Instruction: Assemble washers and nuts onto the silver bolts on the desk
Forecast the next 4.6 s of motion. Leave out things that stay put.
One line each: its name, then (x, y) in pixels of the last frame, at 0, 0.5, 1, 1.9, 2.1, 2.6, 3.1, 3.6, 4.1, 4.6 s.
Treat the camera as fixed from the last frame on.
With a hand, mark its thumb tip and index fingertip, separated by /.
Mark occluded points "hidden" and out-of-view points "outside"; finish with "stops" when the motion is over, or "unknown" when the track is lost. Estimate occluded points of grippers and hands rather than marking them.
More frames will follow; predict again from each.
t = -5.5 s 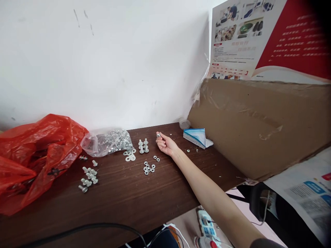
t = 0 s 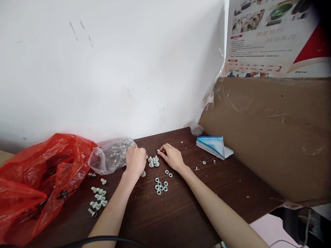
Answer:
silver bolt: (159, 151) (162, 145) (163, 142) (163, 142) (164, 145) (161, 148) (158, 151) (155, 152) stops
silver bolt: (143, 152) (143, 149) (144, 144) (147, 152) (146, 150) (146, 153) (151, 153) (152, 153) stops
left hand: (146, 156)/(146, 156) (146, 149)/(145, 147) (147, 144)/(145, 145) (148, 153)/(146, 152) (148, 154)/(142, 147) (148, 154)/(144, 151) (151, 154)/(151, 150) (151, 155)/(153, 151) stops
right hand: (159, 152)/(161, 152) (162, 146)/(164, 148) (163, 142)/(165, 145) (162, 143)/(163, 144) (164, 142)/(165, 145) (162, 145)/(162, 147) (160, 149)/(158, 150) (156, 153)/(153, 153) stops

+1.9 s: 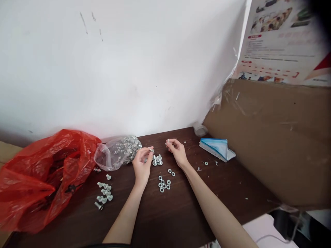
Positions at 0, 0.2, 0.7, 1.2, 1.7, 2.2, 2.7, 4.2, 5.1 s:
silver bolt: (168, 141) (168, 144) (166, 147) (162, 150) (159, 151) (160, 152) stops
left hand: (153, 152)/(150, 151) (153, 153)/(147, 146) (153, 152)/(149, 149) (156, 153)/(155, 149) (156, 154)/(158, 150) (157, 154)/(158, 150) (157, 154)/(158, 150) (153, 151)/(152, 146) (153, 153)/(151, 146)
right hand: (167, 142)/(167, 143) (168, 142)/(169, 144) (167, 144)/(166, 146) (165, 149)/(162, 149) (160, 152)/(158, 152) (161, 151)/(159, 151) (161, 152)/(159, 152) (170, 156)/(164, 156) (173, 149)/(170, 147)

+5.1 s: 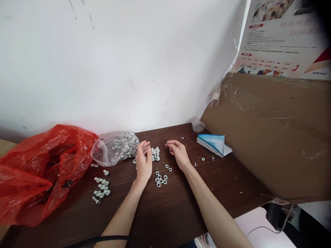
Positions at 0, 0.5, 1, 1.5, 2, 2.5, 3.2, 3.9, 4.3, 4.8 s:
silver bolt: (97, 200) (97, 200) (97, 200) (94, 201) (92, 202) (124, 203) (145, 148) (144, 150) stops
silver bolt: hidden (177, 146) (176, 145) (174, 145) (173, 145) (167, 144) (169, 141) (162, 148) (162, 147) (160, 149)
left hand: (150, 148)/(148, 142) (136, 157)/(138, 152) (141, 207)/(149, 211) (111, 206)/(118, 199) (95, 202)/(92, 198) (124, 199)/(123, 203) (146, 150)/(144, 147) (147, 152)/(142, 150) stops
right hand: (169, 145)/(167, 143) (174, 146)/(175, 145) (176, 141)/(175, 138) (175, 142)/(172, 141) (171, 145)/(173, 137) (166, 146)/(166, 142) (172, 142)/(171, 139) (165, 147)/(164, 144) (162, 148)/(162, 146) (162, 149)/(160, 148)

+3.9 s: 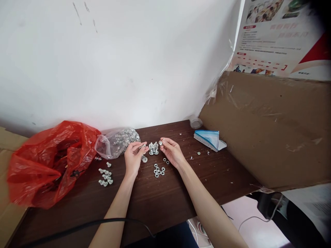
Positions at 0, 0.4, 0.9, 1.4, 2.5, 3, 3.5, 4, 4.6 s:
silver bolt: (143, 145) (144, 145) (145, 146) (150, 146) (152, 145) (151, 145) hidden hidden hidden
left hand: (146, 146)/(142, 144) (144, 146)/(145, 143) (144, 146)/(144, 144) (150, 149)/(151, 149) (152, 147)/(154, 147) (152, 148)/(154, 147) (148, 147)/(150, 141) (152, 151)/(155, 145) (152, 150)/(155, 148)
right hand: (162, 141)/(162, 139) (160, 143)/(160, 141) (160, 144)/(158, 143) (157, 146)/(155, 144) (156, 147)/(154, 146) (156, 147)/(154, 147) (158, 144)/(157, 144) unknown

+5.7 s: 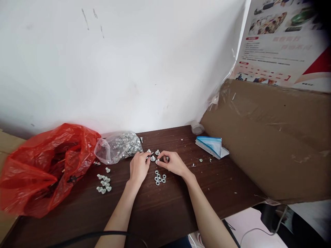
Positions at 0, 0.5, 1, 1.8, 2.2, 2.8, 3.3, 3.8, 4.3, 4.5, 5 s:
silver bolt: hidden hidden hidden hidden hidden hidden (167, 156) (175, 153) (169, 150) (165, 150) (152, 150)
silver bolt: hidden hidden hidden hidden hidden hidden hidden (142, 151) (139, 147) (138, 148) (135, 147)
left hand: (149, 157)/(151, 154) (149, 157)/(151, 156) (147, 157)/(147, 149) (155, 160)/(151, 152) (154, 158)/(151, 153) (153, 160)/(149, 153) (154, 159)/(148, 148) (141, 153)/(142, 146) (140, 152)/(141, 146) (140, 151)/(139, 145) (139, 148)/(138, 143)
right hand: (158, 162)/(159, 160) (159, 157)/(157, 155) (159, 156)/(158, 151) (160, 157)/(158, 155) (158, 158)/(158, 157) (158, 160)/(157, 151) (162, 156)/(163, 154) (167, 153)/(169, 151) (170, 150)/(167, 147) (167, 150)/(165, 147) (152, 146)/(153, 148)

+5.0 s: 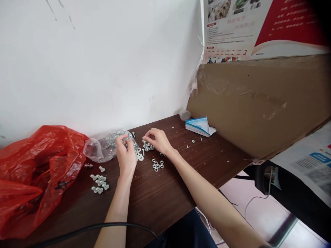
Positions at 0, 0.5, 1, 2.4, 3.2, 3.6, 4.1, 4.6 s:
silver bolt: (126, 141) (129, 142) (130, 142) (133, 145) (138, 144) (141, 143) (142, 141) (143, 140)
silver bolt: hidden hidden hidden hidden (157, 131) (159, 131) (153, 135) (151, 138)
left hand: (130, 140)/(128, 136) (133, 140)/(132, 137) (133, 138)/(133, 138) (135, 146)/(138, 142) (141, 144)/(142, 140) (142, 143)/(141, 141) (142, 141)/(143, 139) (142, 141)/(144, 138)
right hand: (143, 137)/(146, 140) (146, 140)/(148, 142) (146, 141)/(148, 143) (162, 135)/(162, 129) (156, 134)/(159, 128) (157, 131)/(158, 128) (152, 136)/(150, 133) (150, 140)/(147, 137)

